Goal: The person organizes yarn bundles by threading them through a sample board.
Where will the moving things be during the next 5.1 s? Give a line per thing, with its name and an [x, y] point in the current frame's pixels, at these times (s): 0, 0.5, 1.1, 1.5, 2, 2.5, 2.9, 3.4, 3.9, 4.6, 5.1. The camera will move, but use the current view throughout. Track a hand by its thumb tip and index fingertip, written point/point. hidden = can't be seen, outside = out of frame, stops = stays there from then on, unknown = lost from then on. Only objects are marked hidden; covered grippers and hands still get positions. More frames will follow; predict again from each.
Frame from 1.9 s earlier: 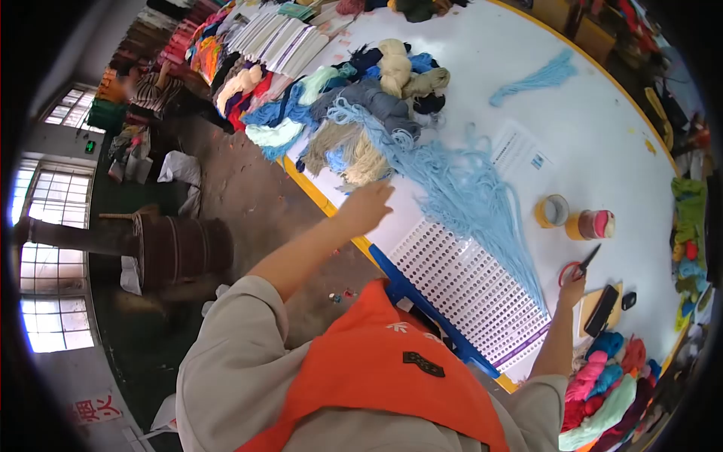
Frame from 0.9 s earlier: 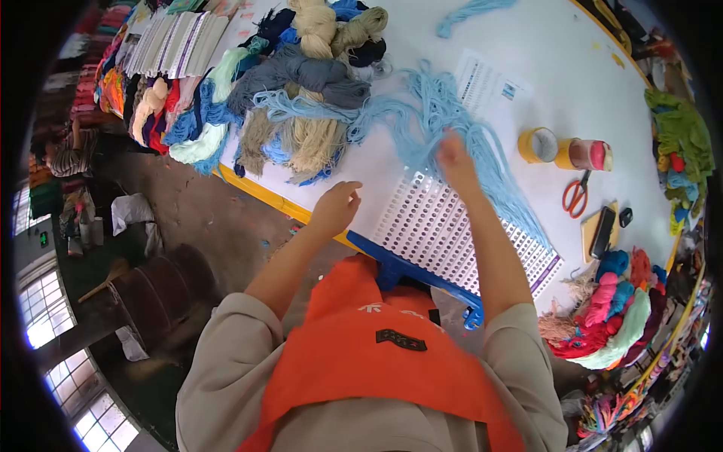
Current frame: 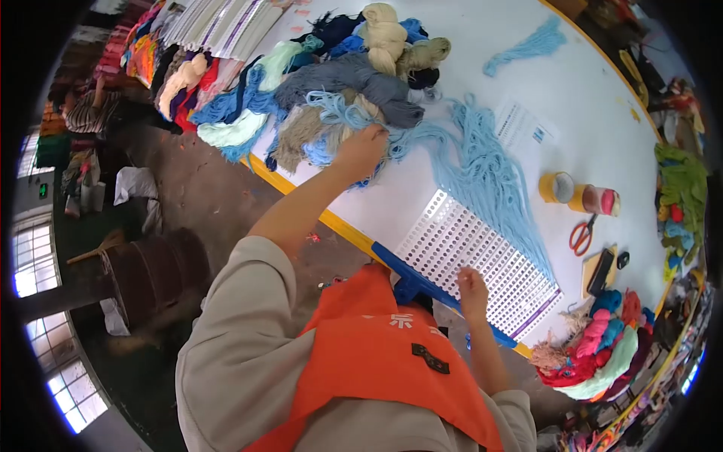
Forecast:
dark gray yarn skein: [352, 81] [350, 77] [193, 197] [324, 253] [448, 293] [423, 318] [388, 327] [345, 338] [274, 291] [274, 289] [316, 301]
left hand: [381, 147]/[388, 132] [356, 78]/[361, 65] [138, 226]/[146, 215] [247, 268]/[304, 266] [424, 354]/[431, 321] [402, 384]/[409, 361] [365, 404]/[380, 378] [277, 421]/[279, 399] [180, 427]/[210, 405] [243, 409]/[320, 383] [278, 393]/[350, 389]
right hand: [461, 275]/[462, 271] [442, 310]/[443, 304] outside unknown

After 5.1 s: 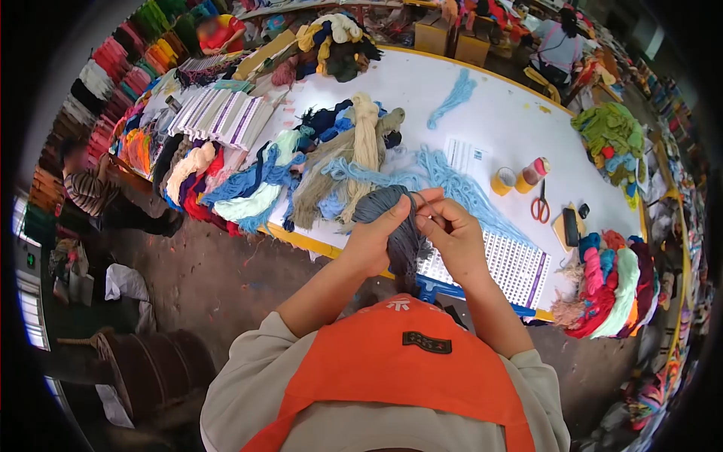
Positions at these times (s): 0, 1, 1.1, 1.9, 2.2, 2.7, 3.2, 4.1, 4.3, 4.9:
dark gray yarn skein: [390, 217] [374, 212] [367, 210] [352, 214] [334, 194] [371, 207] [383, 205] [382, 203] [380, 206] [391, 210]
thin bunch of gray yarn strands: hidden hidden hidden [477, 253] [526, 281] [485, 248] stops
left hand: [406, 196]/[436, 197] [399, 202]/[415, 203] [389, 196]/[408, 198] [291, 153]/[294, 156] [331, 159]/[339, 160] [423, 212]/[420, 216] [420, 209]/[419, 211] [420, 205]/[419, 206] [419, 211]/[417, 209] [430, 218]/[429, 219]
right hand: [422, 220]/[423, 219] [423, 210]/[419, 209] [422, 205]/[417, 203] [555, 262]/[554, 264] [565, 266]/[566, 260] [432, 211]/[432, 212] stops

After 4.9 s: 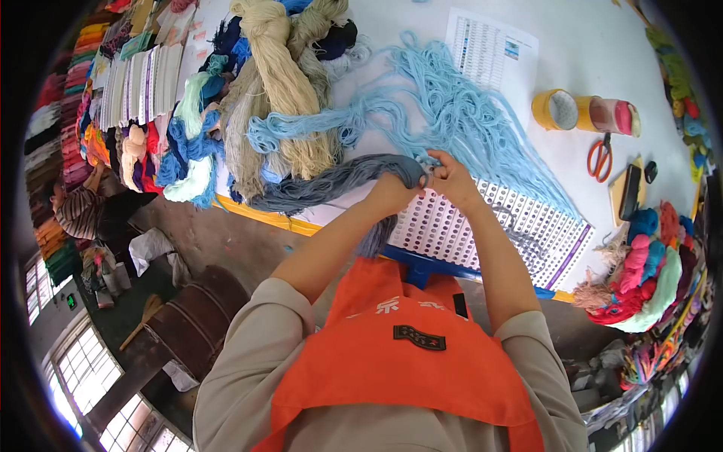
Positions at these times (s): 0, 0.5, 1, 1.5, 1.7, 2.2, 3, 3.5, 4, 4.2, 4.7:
dark gray yarn skein: [350, 177] [224, 204] [154, 357] [206, 349] [202, 339] [200, 362] [212, 381] [224, 398] [252, 260] [233, 231] [325, 190]
thin bunch of gray yarn strands: [508, 226] [295, 146] [253, 130] stops
thin bunch of gray yarn strands: hidden hidden hidden hidden hidden hidden hidden hidden [474, 274] [546, 262] [523, 230]
left hand: [418, 184]/[418, 181] [154, 167]/[171, 156] [191, 409]/[165, 382] [234, 417]/[246, 390] [223, 397]/[256, 372] [231, 405]/[255, 389] [230, 415]/[270, 409] [243, 431]/[289, 429] [151, 219]/[159, 217] [127, 203]/[134, 182] [418, 171]/[417, 176]
right hand: [425, 177]/[427, 159] [423, 165]/[427, 156] [315, 301]/[325, 300] [247, 395]/[247, 389] [249, 403]/[249, 395] [260, 421]/[257, 411] [291, 434]/[289, 423] [294, 427]/[295, 412] [600, 316]/[594, 318] [627, 303]/[624, 307] [445, 176]/[445, 173]

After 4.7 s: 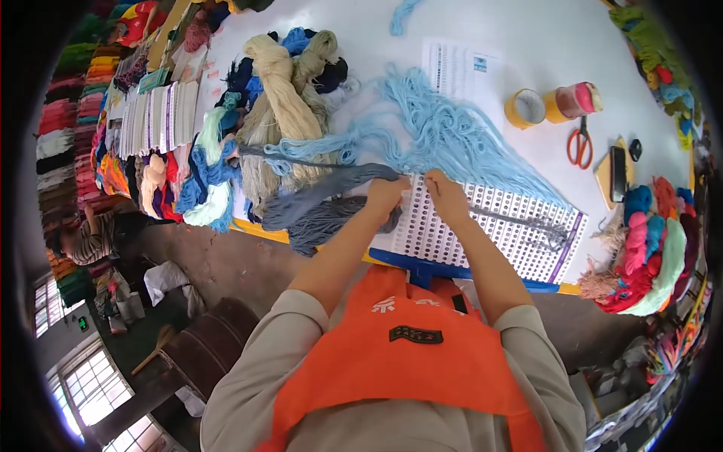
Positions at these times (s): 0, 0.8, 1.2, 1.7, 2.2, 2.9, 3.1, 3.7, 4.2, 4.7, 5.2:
dark gray yarn skein: [330, 201] [343, 191] [346, 196] [309, 186] [349, 215] [374, 201] [376, 201] [361, 205] [268, 275] [212, 303] [217, 310]
black smartphone: [618, 173] [618, 173] [618, 173] [618, 173] [618, 173] [629, 170] [666, 216] hidden hidden hidden hidden
thin bunch of gray yarn strands: [508, 219] [510, 223] [509, 222] [359, 167] [301, 144] stops
left hand: [407, 179]/[408, 184] [404, 172]/[404, 178] [418, 186]/[424, 188] [282, 148]/[281, 157] [404, 194]/[405, 201] [414, 189]/[412, 199] [415, 188]/[413, 199] [409, 190]/[410, 200] [291, 274]/[328, 249] [233, 316]/[250, 308] [243, 324]/[259, 325]
right hand: [431, 181]/[432, 179] [430, 181]/[429, 170] [429, 185]/[429, 169] [430, 176]/[430, 174] [478, 190]/[483, 174] [629, 192]/[633, 191] [668, 237]/[665, 236] [656, 240]/[658, 236] [334, 287]/[337, 274] [263, 322]/[262, 313] [282, 338]/[278, 329]

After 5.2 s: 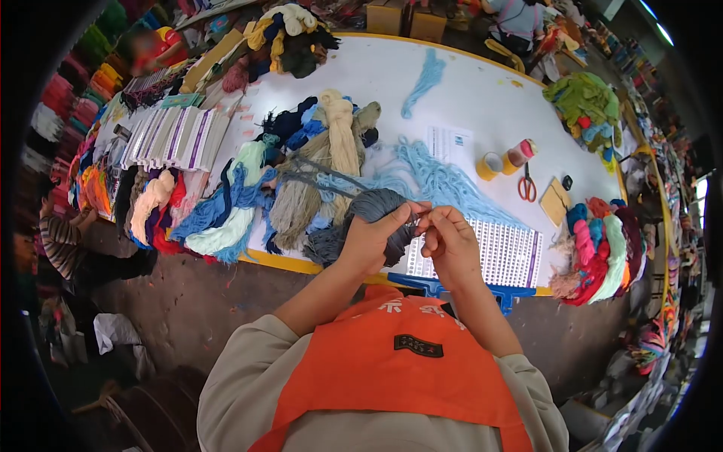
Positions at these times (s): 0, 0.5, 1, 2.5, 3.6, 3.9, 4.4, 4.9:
dark gray yarn skein: [364, 215] [383, 218] [391, 222] [355, 221] [378, 207] [382, 210] [383, 211] [394, 204]
thin bunch of gray yarn strands: hidden hidden hidden [485, 253] [514, 222] [499, 225] stops
left hand: [406, 208]/[417, 210] [428, 220]/[433, 215] [431, 218]/[440, 213] [284, 161]/[290, 165] [422, 203]/[422, 207] [433, 212]/[431, 220] [430, 217]/[425, 217] [434, 207]/[434, 210]
right hand: [433, 217]/[427, 215] [442, 223]/[437, 223] [442, 226]/[438, 221] [574, 256]/[572, 258] [476, 215]/[474, 216] [442, 212]/[443, 211] stops

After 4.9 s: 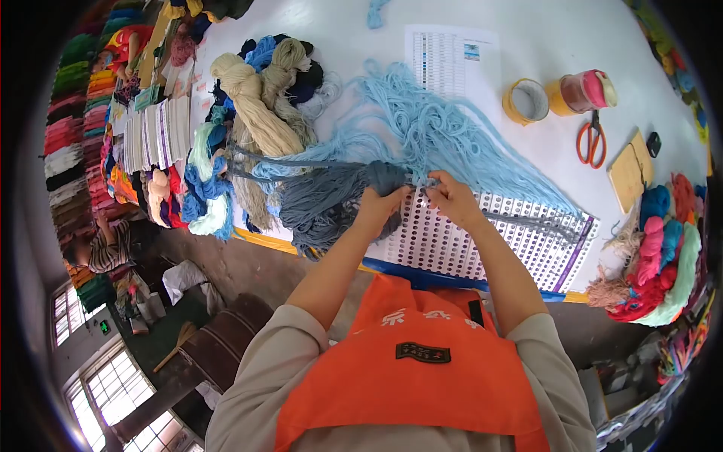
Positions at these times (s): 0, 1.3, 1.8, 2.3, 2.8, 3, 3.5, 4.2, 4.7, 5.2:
dark gray yarn skein: [337, 198] [198, 309] [192, 365] [191, 359] [184, 354] [184, 358] [189, 365] [198, 366] [202, 377] [205, 364]
thin bunch of gray yarn strands: [522, 221] [319, 185] hidden hidden hidden hidden hidden hidden hidden hidden
left hand: [407, 190]/[407, 194] [159, 308]/[164, 259] [190, 376]/[200, 362] [202, 374]/[202, 367] [190, 368]/[191, 359] [188, 370]/[191, 363] [198, 381]/[200, 376] [212, 382]/[216, 381] [186, 374]/[199, 377] [208, 375]/[218, 372]
right hand: [430, 193]/[431, 179] [396, 222]/[407, 210] [220, 374]/[218, 370] [212, 378]/[212, 373] [201, 369]/[199, 357] [203, 371]/[203, 363] [208, 386]/[210, 380] [220, 388]/[221, 383] [224, 393]/[222, 384] [228, 395]/[228, 387]

